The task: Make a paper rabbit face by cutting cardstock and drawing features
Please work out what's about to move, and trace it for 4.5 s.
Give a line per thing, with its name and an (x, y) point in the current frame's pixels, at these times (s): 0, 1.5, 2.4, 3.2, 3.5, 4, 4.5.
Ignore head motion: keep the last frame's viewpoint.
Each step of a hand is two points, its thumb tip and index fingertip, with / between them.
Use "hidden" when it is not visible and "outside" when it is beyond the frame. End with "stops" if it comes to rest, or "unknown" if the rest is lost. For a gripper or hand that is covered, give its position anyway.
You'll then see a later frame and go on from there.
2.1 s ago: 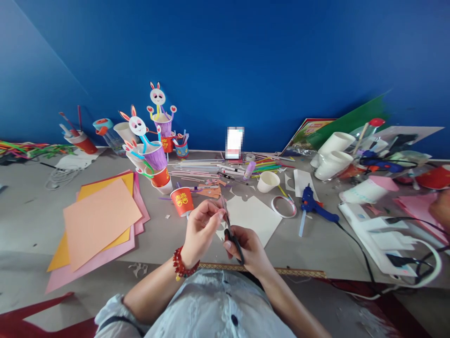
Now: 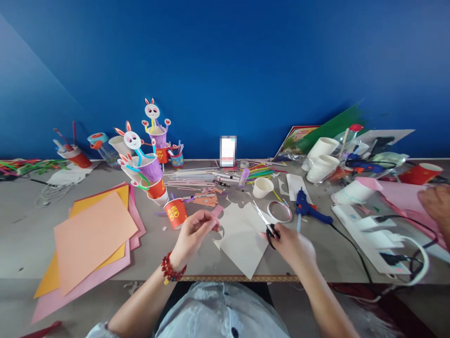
black-handled scissors: (267, 224) (256, 223) hidden (250, 234) stops
small pink paper circle: (217, 223) hidden (227, 234) (229, 214) (224, 215) stops
left hand: (216, 218)/(217, 222) (234, 254)/(236, 258) (225, 231)/(227, 238) (231, 249)/(231, 231) stops
right hand: (266, 233)/(275, 238) (258, 229)/(266, 225) (227, 234)/(230, 235) (228, 215)/(231, 217) (224, 215)/(226, 217) stops

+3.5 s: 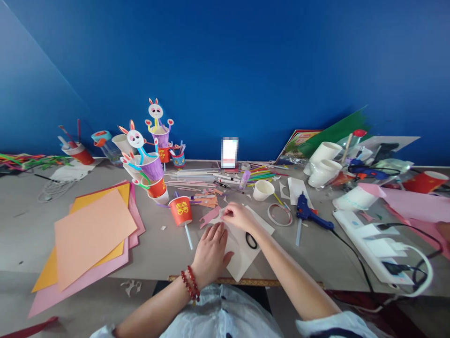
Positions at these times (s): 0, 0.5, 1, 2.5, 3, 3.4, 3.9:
pink paper strip: (210, 216) (210, 216) (210, 216) (205, 217) (213, 188) (244, 218) (248, 225)
left hand: (230, 251)/(229, 232) (229, 252)/(229, 231) (231, 249)/(228, 231) (235, 253)/(227, 232) (235, 252)/(228, 233) (235, 242)/(229, 232) (238, 229)/(237, 232)
right hand: (224, 216)/(226, 218) (224, 216)/(227, 218) (226, 216)/(226, 216) (212, 216)/(206, 217) (217, 194)/(215, 190) (251, 211)/(254, 212) (248, 222)/(252, 219)

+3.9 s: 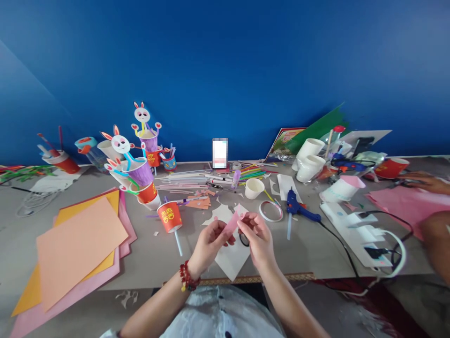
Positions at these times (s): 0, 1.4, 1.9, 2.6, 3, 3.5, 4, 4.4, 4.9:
black-handled scissors: (243, 237) (243, 237) (243, 228) (248, 238) (236, 243) (233, 244) stops
pink paper strip: (231, 224) (225, 232) (214, 226) (209, 216) (202, 215) (208, 220) (213, 222) (212, 220) (210, 214)
left hand: (230, 229)/(229, 232) (230, 233)/(234, 236) (220, 227)/(222, 231) (214, 217)/(215, 220) (208, 216)/(210, 219) (216, 223)/(221, 225) (221, 225)/(227, 227) (220, 224)/(222, 224) (217, 219)/(217, 218)
right hand: (239, 221)/(243, 218) (240, 248)/(230, 245) (248, 235)/(251, 234) (252, 248)/(247, 241) (239, 258)/(240, 255) (237, 264)/(237, 258) (237, 258)/(235, 255) stops

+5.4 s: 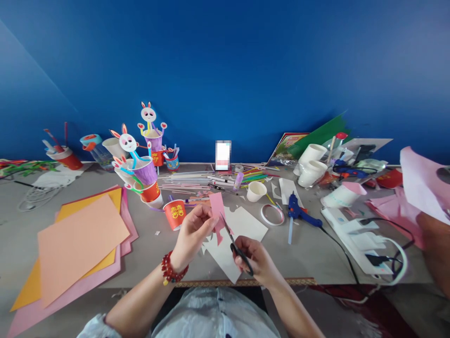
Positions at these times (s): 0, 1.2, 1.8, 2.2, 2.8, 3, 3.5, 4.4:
pink paper strip: (218, 211) (228, 213) (230, 215) (230, 219) (231, 228) (230, 230) (226, 226) (222, 216)

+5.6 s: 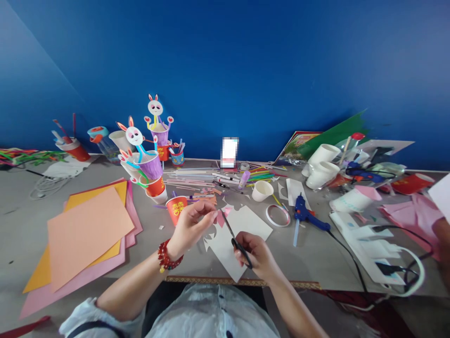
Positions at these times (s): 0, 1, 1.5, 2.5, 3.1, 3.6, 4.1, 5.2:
black-handled scissors: (235, 239) (228, 194) (226, 189) (243, 209) (233, 234) (234, 237) stops
pink paper strip: (222, 217) (218, 196) (212, 195) hidden hidden hidden hidden hidden
small pink paper circle: (216, 211) (206, 181) (209, 191) (225, 219) stops
left hand: (216, 211)/(217, 216) (207, 179)/(207, 186) (209, 193)/(209, 201) (223, 218)/(222, 224) (223, 215)/(219, 220) stops
right hand: (231, 251)/(240, 252) (223, 200)/(228, 202) (221, 195)/(227, 198) (226, 220)/(233, 214) (231, 247)/(234, 243) (230, 253)/(237, 250) (229, 251)/(238, 249) (231, 253)/(242, 250)

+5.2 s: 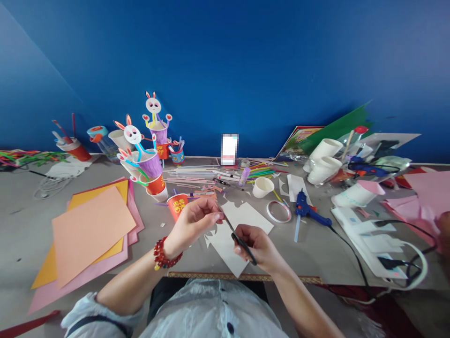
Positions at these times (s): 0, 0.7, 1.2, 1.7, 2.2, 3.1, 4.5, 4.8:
black-handled scissors: (236, 235) (234, 224) (230, 206) (240, 212) (232, 236) (234, 237) (253, 224) (246, 212)
small pink paper circle: (221, 215) (214, 209) (216, 221) (221, 219) (221, 219) (222, 220) (218, 223) (225, 226)
left hand: (223, 213)/(219, 216) (216, 208)/(215, 212) (215, 220)/(214, 223) (220, 218)/(218, 225) (219, 218)/(217, 223) (221, 219)/(217, 222) (219, 221)/(218, 226) (228, 225)/(226, 231)
right hand: (231, 249)/(242, 246) (228, 233)/(240, 234) (216, 224)/(222, 213) (220, 223)/(228, 217) (229, 251)/(234, 250) (230, 251)/(235, 251) (256, 232)/(263, 230) (240, 228)/(243, 231)

